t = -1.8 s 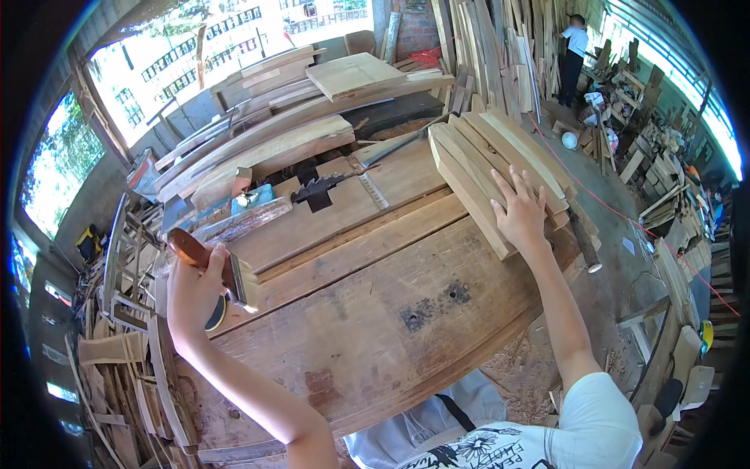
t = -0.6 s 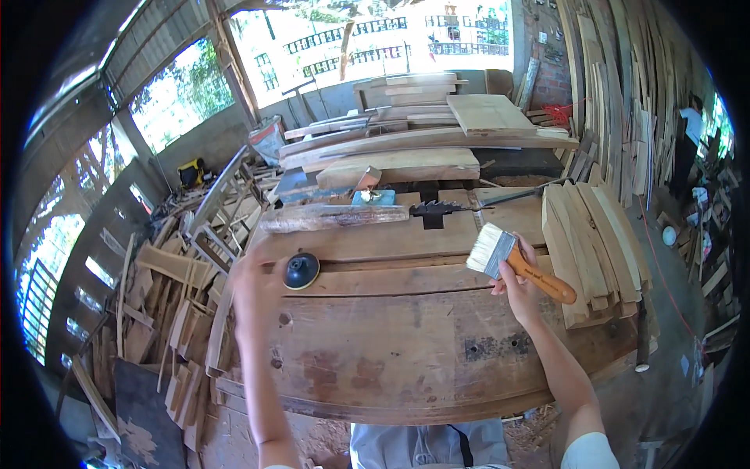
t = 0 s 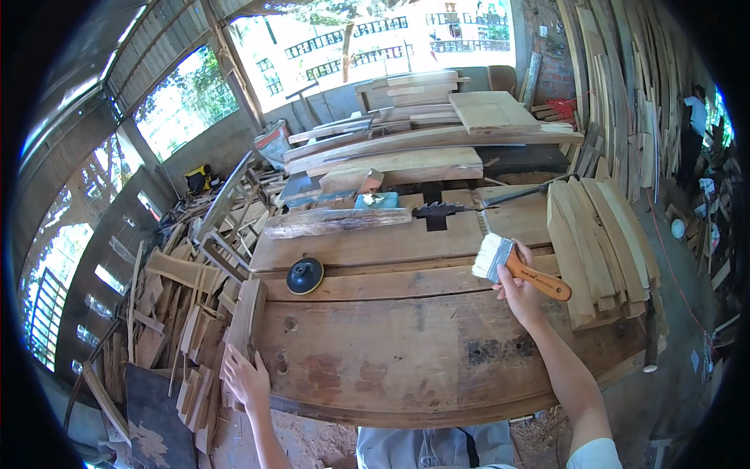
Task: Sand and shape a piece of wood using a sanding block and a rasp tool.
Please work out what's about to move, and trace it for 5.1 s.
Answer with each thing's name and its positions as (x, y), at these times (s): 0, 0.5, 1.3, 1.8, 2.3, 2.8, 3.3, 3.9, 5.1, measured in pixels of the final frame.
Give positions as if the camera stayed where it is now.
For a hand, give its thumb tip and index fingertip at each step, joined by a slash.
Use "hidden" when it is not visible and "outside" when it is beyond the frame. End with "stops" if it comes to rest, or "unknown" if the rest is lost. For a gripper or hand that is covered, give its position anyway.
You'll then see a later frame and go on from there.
wide paintbrush with orange handle: (517, 267) (512, 274) (529, 242) (515, 244) stops
curved wooden slat with tenon ends: (243, 335) (337, 353) (426, 323) (432, 315) (406, 310) stops
round black sanding pad with yellow rim: (305, 276) (305, 276) (305, 276) (305, 276) (307, 274) (304, 266) (461, 286) (431, 280) (483, 298)
left hand: (253, 355)/(225, 344) (334, 389)/(303, 362) (394, 347)/(399, 315) (416, 340)/(409, 309) (330, 286)/(310, 263) (319, 274)/(301, 255) (481, 300)/(465, 269) (455, 291)/(439, 269) (501, 321)/(493, 294)
right hand: (501, 266)/(514, 241) (493, 273)/(506, 244) (531, 268)/(526, 236) (496, 322)/(486, 280) (478, 318)/(476, 283) (472, 324)/(475, 291) (474, 319)/(487, 262) (472, 322)/(486, 257) (484, 312)/(492, 250)

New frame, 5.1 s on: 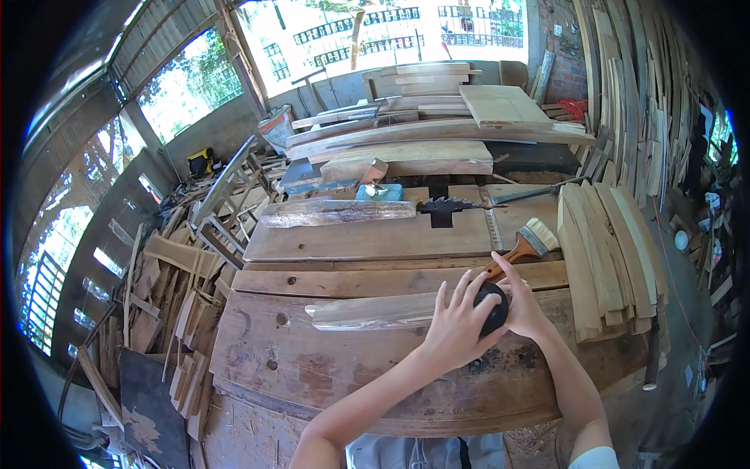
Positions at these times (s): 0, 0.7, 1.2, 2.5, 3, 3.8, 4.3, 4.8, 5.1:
round black sanding pad with yellow rim: (485, 307) (494, 297) (488, 305) (356, 294) (373, 296) (322, 292) (305, 283) (421, 328) (305, 318)
left hand: (501, 329)/(495, 300) (511, 313)/(504, 285) (506, 323)/(497, 293) (386, 303)/(361, 283) (397, 307)/(378, 282) (347, 293)/(328, 278) (317, 278)/(308, 271) (449, 341)/(435, 317) (334, 318)/(314, 306)
right hand: (483, 317)/(496, 252) (499, 296)/(503, 265) (498, 301)/(500, 267) (490, 314)/(490, 279) (497, 310)/(499, 290) (492, 310)/(494, 298) stops

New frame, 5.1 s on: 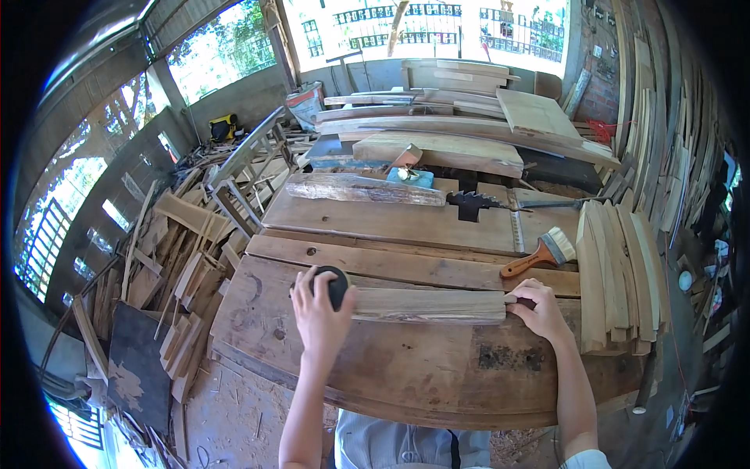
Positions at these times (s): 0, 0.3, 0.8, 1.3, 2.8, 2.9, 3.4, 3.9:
round black sanding pad with yellow rim: (328, 288) (450, 307) (345, 284) (474, 302) (491, 304) (489, 304) (459, 291) (503, 277)
left hand: (354, 294)/(336, 279) (472, 326)/(460, 302) (370, 288)/(350, 272) (495, 321)/(486, 294) (507, 329)/(499, 276) (499, 331)/(490, 272) (375, 342)/(357, 299) (380, 350)/(343, 293)
right hand: (510, 309)/(510, 298) (513, 307)/(512, 296) (514, 306)/(513, 294) (510, 305)/(509, 294) (514, 301)/(512, 278) (515, 300)/(514, 273) (451, 298)/(472, 277) (496, 278)/(505, 262)

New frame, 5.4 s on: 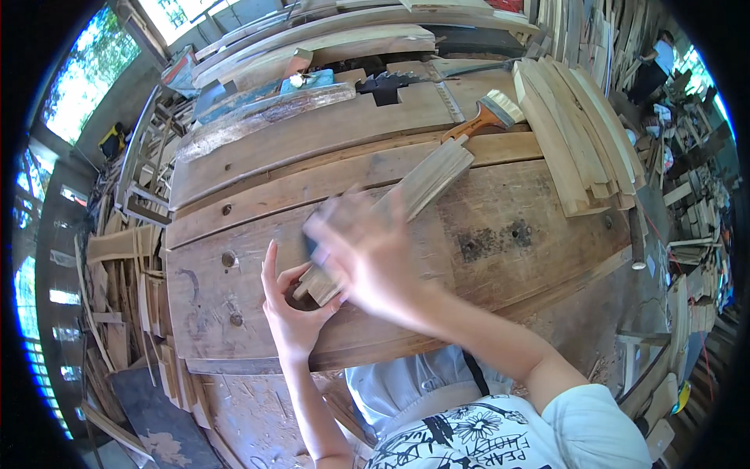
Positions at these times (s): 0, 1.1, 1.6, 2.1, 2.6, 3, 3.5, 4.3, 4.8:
curved wooden slat with tenon ends: (388, 215) (372, 206) (377, 215) (374, 213) (383, 204) (387, 198) (387, 194) (380, 210) (377, 212)
round black sanding pad with yellow rim: (329, 238) (455, 120) (432, 133) (398, 157) (379, 167) (332, 262) (335, 252) (341, 229) (353, 211)
left hand: (340, 291)/(273, 241) (339, 270)/(307, 262) (353, 276)/(323, 262) (351, 272)/(321, 259) (350, 267)/(320, 260) (333, 268)/(315, 255) (332, 259)/(306, 244) (288, 270)/(310, 286) (279, 270)/(306, 293)
right hand: (331, 253)/(324, 224) (454, 118)/(450, 105) (431, 142)/(421, 122) (391, 173)/(389, 147) (365, 198)/(366, 182) (341, 297)/(322, 279) (345, 290)/(325, 275) (345, 271)/(333, 253) (353, 251)/(348, 233)

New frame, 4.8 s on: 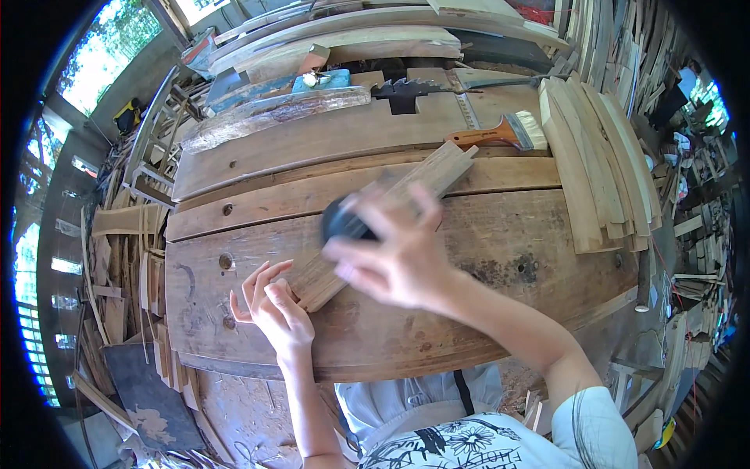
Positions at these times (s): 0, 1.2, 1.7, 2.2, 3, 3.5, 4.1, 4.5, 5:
wide paintbrush with orange handle: (500, 134) (500, 134) (500, 134) (500, 134) (500, 134) (499, 137) (393, 162) (297, 265) (528, 117)
curved wooden slat with tenon ends: (381, 224) (371, 224) (383, 219) (389, 211) (386, 217) (375, 221) (378, 218) (382, 216) (388, 212)
round black sanding pad with yellow rim: (353, 227) (374, 204) (407, 207) (288, 264) (286, 254) (237, 311) stops
left hand: (271, 281)/(299, 303) (294, 286)/(275, 271) (435, 215)/(418, 183) (317, 260)/(294, 242) (315, 261)/(300, 240) (256, 305)/(247, 290) (306, 298)/(286, 260) (314, 294)/(287, 263) (311, 293)/(293, 259)
right hand: (349, 268)/(345, 250) (368, 246)/(355, 216) (471, 132)/(446, 136) (468, 136)/(449, 138) (467, 139)/(451, 139) (488, 148)/(477, 127) (365, 125)/(408, 149) (294, 216)/(315, 231) (528, 73)/(529, 94)

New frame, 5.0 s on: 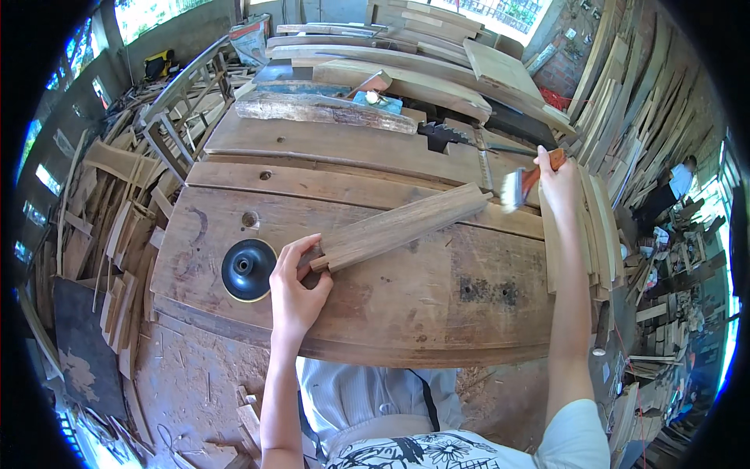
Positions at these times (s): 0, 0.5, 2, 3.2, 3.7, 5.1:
wide paintbrush with orange handle: (530, 179) (360, 234) (453, 234) (520, 200) (461, 227) (525, 208)
curved wooden slat with tenon ends: (404, 225) (404, 222) hidden (476, 240) (449, 239) (404, 238)
left hand: (322, 274)/(318, 237) (306, 277)/(306, 262) (328, 275)/(335, 260) (404, 264)/(417, 251) (370, 258)/(384, 233) (332, 255)/(318, 209)
right hand: (539, 147)/(535, 163) (379, 192)/(369, 214) (495, 191)/(481, 211) (548, 169)/(532, 185) (499, 191)/(481, 208) (471, 257)/(477, 217)

